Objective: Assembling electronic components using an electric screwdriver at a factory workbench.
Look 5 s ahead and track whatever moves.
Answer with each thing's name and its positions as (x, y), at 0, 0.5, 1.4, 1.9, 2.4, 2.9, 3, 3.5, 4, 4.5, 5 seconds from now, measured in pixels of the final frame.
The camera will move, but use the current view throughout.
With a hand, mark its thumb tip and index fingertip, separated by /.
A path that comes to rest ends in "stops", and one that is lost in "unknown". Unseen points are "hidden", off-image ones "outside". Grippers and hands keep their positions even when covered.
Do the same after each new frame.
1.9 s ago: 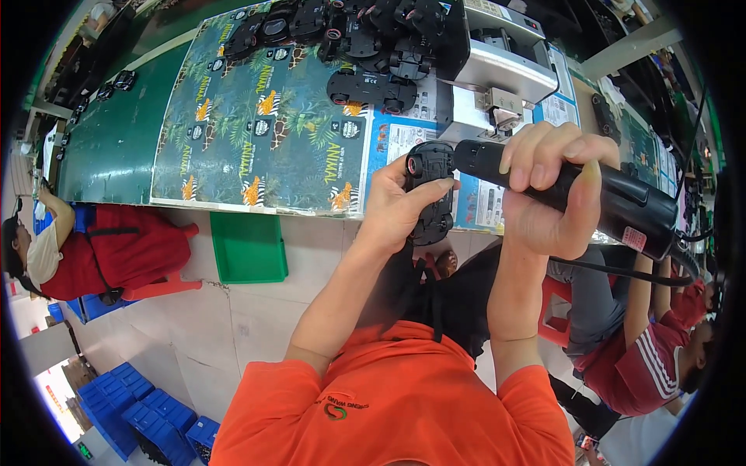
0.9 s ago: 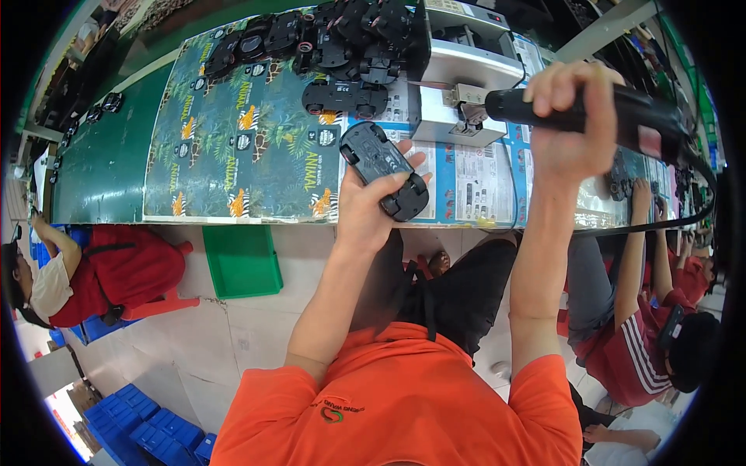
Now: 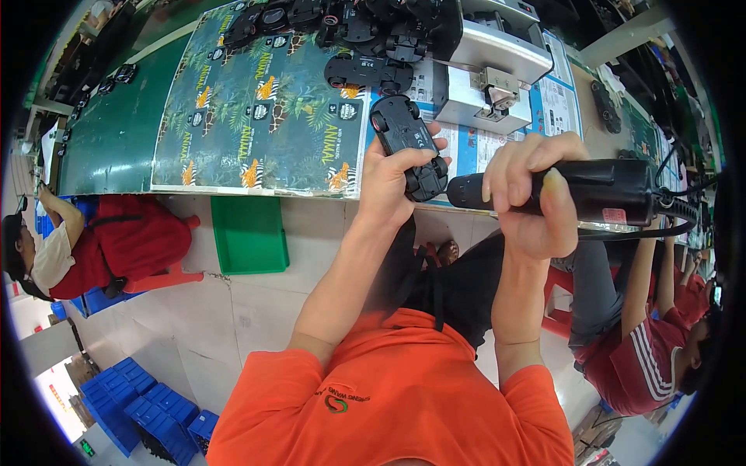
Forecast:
black electric screwdriver: (559, 191) (539, 190) (601, 212) (633, 264) (644, 271) (663, 221) (651, 157) (589, 75) (621, 115) (586, 81) (579, 69)
black toy car: (409, 147) (400, 139) (161, 134) (60, 145) stops
black toy car: (606, 106) (606, 106) (606, 106) (606, 106) (592, 104) (480, 186) (442, 191) stops
left hand: (428, 154)/(419, 120) (428, 149)/(422, 121) (251, 175)/(230, 106) (590, 158)/(594, 144) (597, 107)/(579, 82) (482, 162)/(480, 137) (437, 165)/(442, 147) (445, 171)/(445, 152) (457, 183)/(454, 157) (456, 184)/(456, 157) (454, 182)/(451, 153)
right hand: (561, 185)/(537, 164) (533, 216)/(521, 179) (609, 218)/(595, 193) (600, 272)/(605, 248) (621, 279)/(626, 260) (682, 221)/(681, 194) (650, 123)/(644, 110) (552, 32)/(555, 49) (626, 72)/(621, 70) (564, 39)/(564, 40) (547, 31)/(555, 47)

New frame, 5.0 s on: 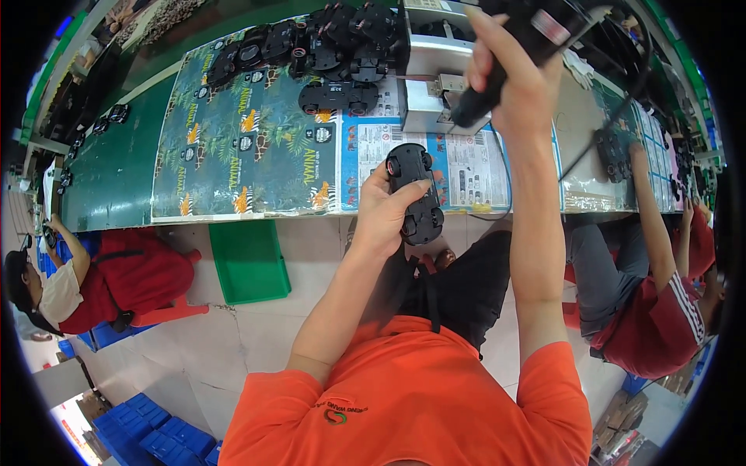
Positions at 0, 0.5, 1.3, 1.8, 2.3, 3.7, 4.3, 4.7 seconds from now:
black electric screwdriver: (519, 56) (525, 128) (529, 135) (566, 114) (512, 54) (498, 210) (587, 133) (537, 105)
black toy car: (414, 193) (414, 195) (418, 196) (387, 173) (376, 171) (368, 170) (186, 148) (186, 148)
left hand: (428, 186)/(423, 160) (430, 186)/(427, 163) (433, 194)/(432, 171) (388, 162)/(381, 137) (394, 176)/(377, 137) (385, 147)/(386, 133) (363, 184)/(355, 158) (408, 176)/(406, 171)
right hand: (481, 28)/(494, 41) (506, 99)/(502, 96) (488, 128)/(505, 120) (598, 96)/(567, 85) (471, 42)/(488, 33) (530, 233)/(502, 199) (572, 104)/(579, 107) (539, 180)/(563, 178)

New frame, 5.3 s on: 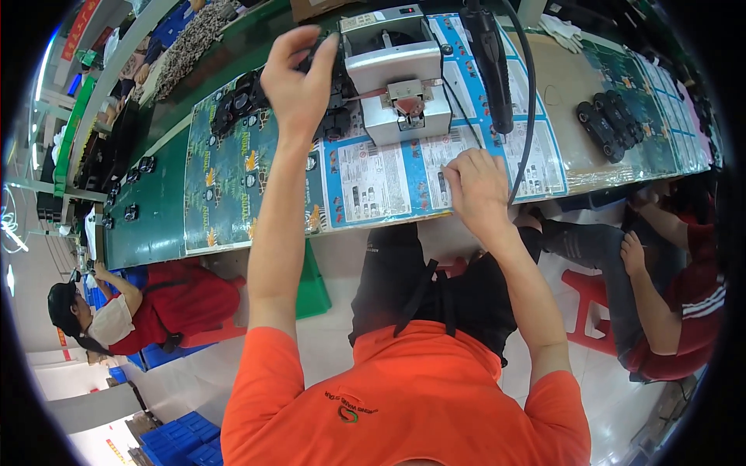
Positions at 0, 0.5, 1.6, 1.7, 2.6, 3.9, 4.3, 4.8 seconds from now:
left hand: (333, 41)/(316, 33) (341, 172)/(333, 162) (345, 182)/(329, 143) (342, 179)/(324, 141) (601, 372)/(592, 355) unknown
right hand: (450, 173)/(455, 173) (403, 104)/(412, 102) (513, 308)/(516, 307) (521, 326)/(522, 324) (584, 457)/(576, 457) unknown

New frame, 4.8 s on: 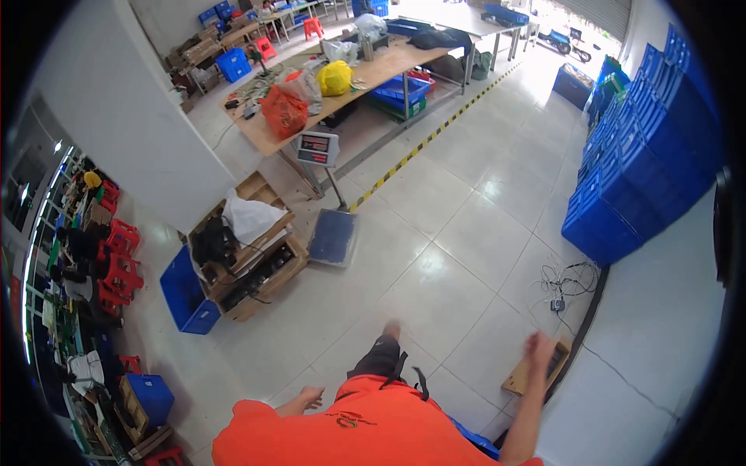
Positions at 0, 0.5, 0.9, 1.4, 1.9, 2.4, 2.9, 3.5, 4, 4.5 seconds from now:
left hand: (325, 387)/(323, 397) (433, 163)/(431, 169) (448, 161)/(441, 168) (487, 114)/(484, 121) (504, 76)/(501, 81) (507, 56)/(506, 59) (517, 42)/(515, 45) (520, 35)/(519, 39) (531, 33)/(529, 36) (541, 32)/(540, 35)
right hand: (540, 332)/(533, 337) (495, 284)/(496, 290) (530, 211)/(527, 213) (539, 136)/(538, 139) (552, 112)/(551, 112) (547, 77)/(546, 79) (553, 69)/(552, 69) (547, 58)/(546, 59) (560, 48)/(559, 49) (560, 52)/(558, 52)

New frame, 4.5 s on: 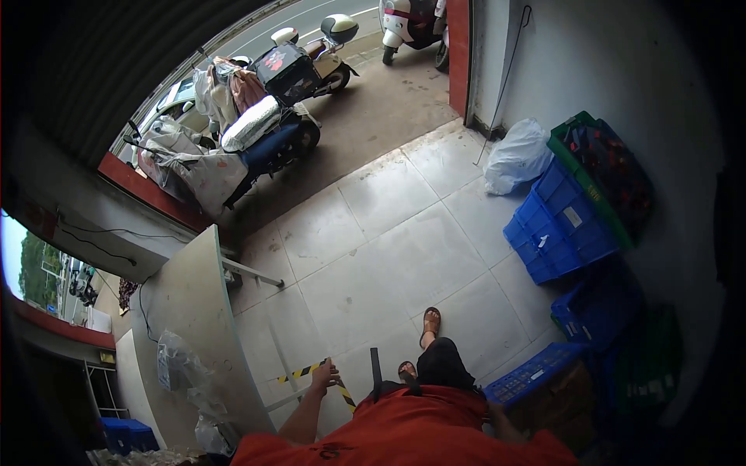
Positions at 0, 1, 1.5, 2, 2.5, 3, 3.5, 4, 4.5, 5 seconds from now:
left hand: (329, 359)/(335, 368) (400, 184)/(402, 189) (404, 105)/(405, 108) (387, 64)/(386, 68) (368, 59)/(369, 65) (362, 52)/(365, 55) (359, 46)/(360, 49) (375, 43)/(376, 47) (414, 47)/(416, 52) (430, 52)/(433, 56)
right hand: (487, 400)/(484, 408) (405, 179)/(404, 184) (453, 107)/(454, 112) (438, 76)/(439, 80) (412, 32)/(414, 36) (376, 31)/(379, 33) (376, 43)/(379, 44) (377, 35)/(380, 35) (378, 37)/(382, 38) (389, 50)/(392, 51)

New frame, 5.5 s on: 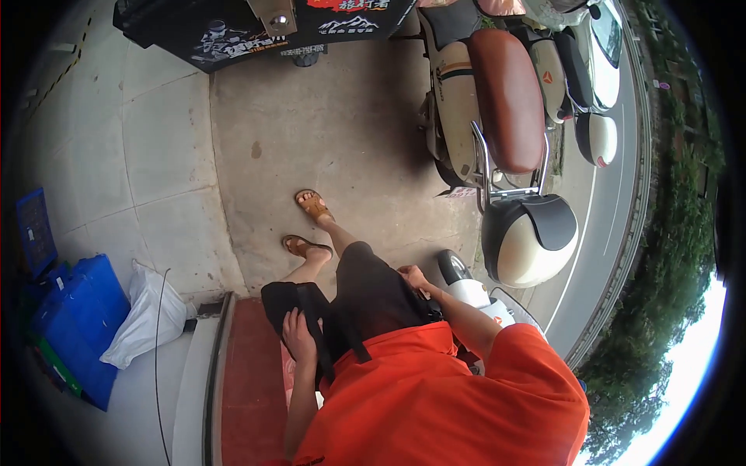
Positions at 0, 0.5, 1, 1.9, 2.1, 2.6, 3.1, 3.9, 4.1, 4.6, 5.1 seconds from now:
left hand: (316, 322)/(302, 313) (276, 314)/(275, 313) (148, 286)/(148, 287) (47, 223)/(51, 224) (36, 230)/(41, 233) unknown
right hand: (391, 273)/(394, 273) (308, 238)/(320, 245) (188, 195)/(202, 197) (63, 136)/(68, 129) (42, 129)/(47, 124) unknown

